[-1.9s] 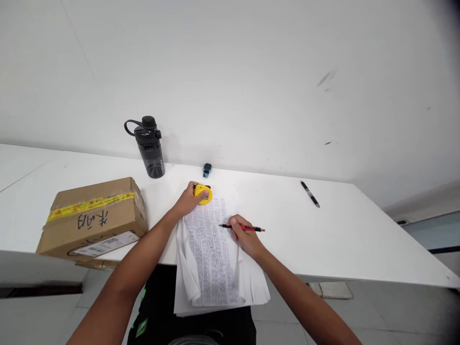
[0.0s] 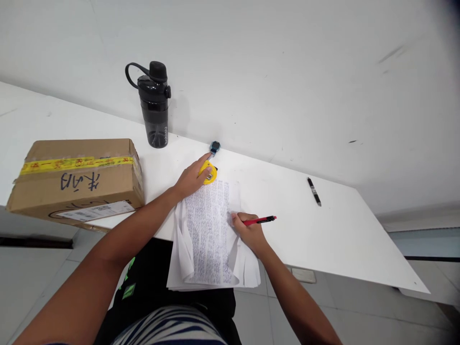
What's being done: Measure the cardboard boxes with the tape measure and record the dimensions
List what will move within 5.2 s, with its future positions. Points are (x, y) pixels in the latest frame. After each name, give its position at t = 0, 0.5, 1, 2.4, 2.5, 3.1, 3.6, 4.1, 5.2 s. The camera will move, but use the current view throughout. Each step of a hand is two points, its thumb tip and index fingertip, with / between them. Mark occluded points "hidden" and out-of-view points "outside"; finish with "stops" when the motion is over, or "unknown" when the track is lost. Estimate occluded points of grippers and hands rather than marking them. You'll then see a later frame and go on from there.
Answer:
left hand: (210, 168)/(211, 153) (208, 167)/(212, 157) (209, 167)/(212, 159) (208, 166)/(207, 155) (208, 166)/(205, 155) (208, 166)/(203, 158) (209, 167)/(201, 160) (209, 167)/(201, 161) (207, 165)/(202, 151)

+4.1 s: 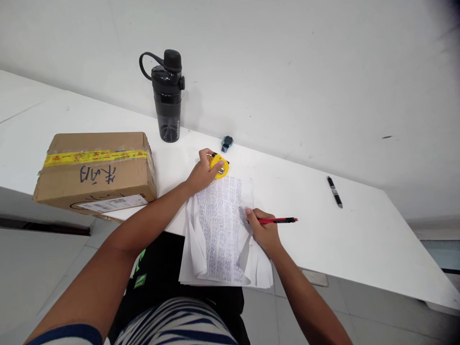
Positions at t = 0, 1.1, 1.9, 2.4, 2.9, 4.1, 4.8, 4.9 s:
yellow tape measure: (220, 167) (220, 165) (220, 166) (219, 166) (218, 167) (98, 134) (97, 130) (94, 145)
left hand: (222, 162)/(213, 155) (220, 160)/(214, 145) (220, 161)/(211, 144) (220, 161)/(212, 147) (220, 162)/(218, 151) unknown

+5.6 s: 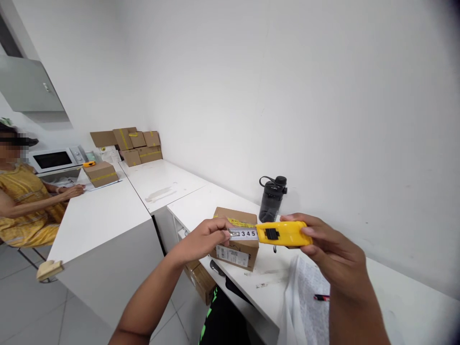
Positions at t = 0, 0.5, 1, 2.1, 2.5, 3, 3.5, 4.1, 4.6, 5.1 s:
yellow tape measure: (283, 234) (274, 217) (269, 222) (226, 250) (225, 245) (225, 244) (225, 244) (294, 241) (318, 222) (332, 208)
left hand: (228, 233)/(234, 240) (211, 207)/(208, 214) (218, 215)/(212, 220) (239, 200)/(234, 206) (240, 207)/(234, 209) (241, 206)/(235, 210) (238, 201)/(234, 209) (251, 195)/(240, 208) unknown
right hand: (304, 244)/(305, 233) (285, 222)/(281, 213) (277, 220)/(272, 216) (214, 257)/(220, 237) (213, 257)/(222, 229) (216, 256)/(222, 227) (218, 261)/(222, 228) (298, 265)/(285, 206) (336, 221)/(309, 192) (330, 210)/(332, 186)

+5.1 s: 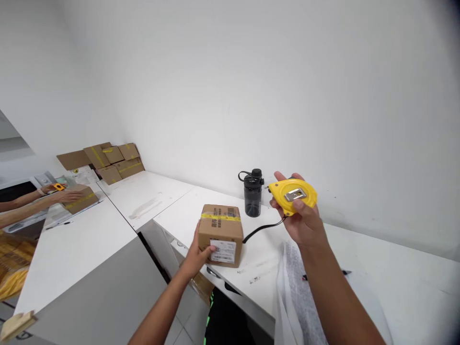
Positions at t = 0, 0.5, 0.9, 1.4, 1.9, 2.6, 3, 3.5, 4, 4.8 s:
yellow tape measure: (293, 196) (261, 209) (258, 224) (266, 213) (258, 213) (254, 208) (252, 227) (339, 235) (307, 230) (322, 241)
red and black pen: (345, 273) (345, 273) (345, 273) (345, 273) (345, 273) (345, 273) (345, 273) (345, 273) (345, 273) (415, 303)
cardboard box with yellow tape and white label: (221, 236) (223, 221) stops
left hand: (212, 242)/(199, 219) (220, 207)/(224, 208) (236, 219)/(231, 221) (205, 213)/(199, 217) (213, 215)/(206, 215) (211, 215)/(205, 218) (225, 222)/(231, 209) (335, 237)/(378, 231) (331, 243)/(305, 217) (319, 246)/(331, 232)
right hand: (291, 198)/(291, 175) (257, 221)/(261, 199) (261, 236)/(253, 212) (267, 220)/(259, 208) (256, 222)/(253, 210) (252, 219)/(250, 206) (255, 229)/(255, 218) (371, 237)/(350, 221) (350, 269)/(344, 253) (371, 307)/(381, 314)

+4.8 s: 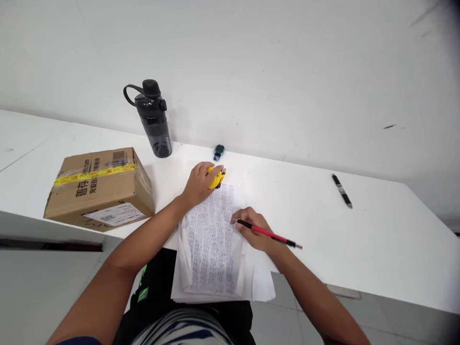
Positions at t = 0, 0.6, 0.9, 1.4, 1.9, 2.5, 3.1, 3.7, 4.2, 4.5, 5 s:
right hand: (239, 222)/(243, 224) (240, 235)/(239, 235) (240, 235)/(241, 241) (240, 232)/(243, 240) (240, 233)/(243, 241) (241, 233)/(245, 242) (243, 232)/(247, 242) (243, 233)/(247, 243) (247, 227)/(246, 231) (251, 227)/(242, 227) (244, 224)/(240, 218)

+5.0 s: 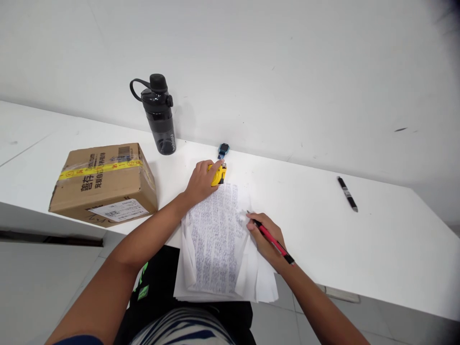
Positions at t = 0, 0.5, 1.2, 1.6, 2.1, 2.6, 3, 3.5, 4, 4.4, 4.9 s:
yellow tape measure: (219, 174) (219, 175) (221, 177) (221, 177) (212, 179) hidden outside (143, 162) (142, 161) (97, 231) (98, 221)
red and black pen: (271, 239) (235, 212) (248, 190) (247, 191) (238, 204) (244, 229) hidden hidden hidden hidden hidden
left hand: (216, 183)/(222, 161) (217, 183)/(222, 161) (214, 178)/(231, 170) (213, 177)/(230, 170) (229, 192)/(210, 162) unknown
right hand: (249, 224)/(244, 218) (251, 220)/(252, 206) (257, 219)/(265, 199) (256, 220)/(263, 199) (254, 217)/(261, 198) unknown

